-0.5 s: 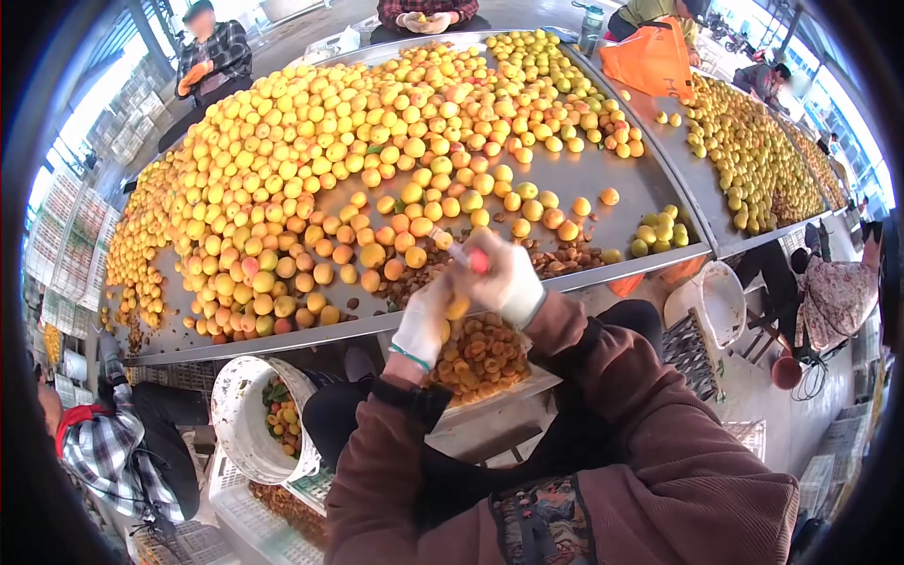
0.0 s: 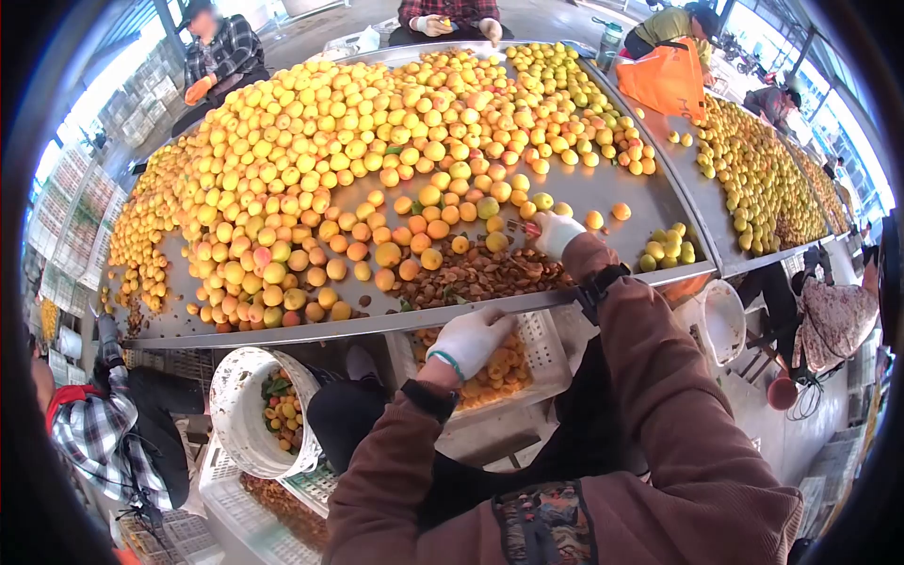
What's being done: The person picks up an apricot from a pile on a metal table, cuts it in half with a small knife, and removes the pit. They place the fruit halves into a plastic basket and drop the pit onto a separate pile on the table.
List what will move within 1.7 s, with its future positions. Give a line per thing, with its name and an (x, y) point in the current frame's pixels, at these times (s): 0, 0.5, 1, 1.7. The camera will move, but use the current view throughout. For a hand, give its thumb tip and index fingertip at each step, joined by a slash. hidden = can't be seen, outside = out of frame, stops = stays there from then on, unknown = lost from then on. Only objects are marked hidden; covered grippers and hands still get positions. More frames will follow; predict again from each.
small knife with red handle: (528, 227) (471, 249) (455, 261) (446, 248)
left hand: (511, 318)/(504, 316) (441, 271)/(462, 266) (444, 292)/(459, 268) (421, 258)/(442, 257)
right hand: (532, 233)/(541, 224) (458, 286)/(455, 255) (453, 290)/(449, 261) (467, 272)/(460, 281)

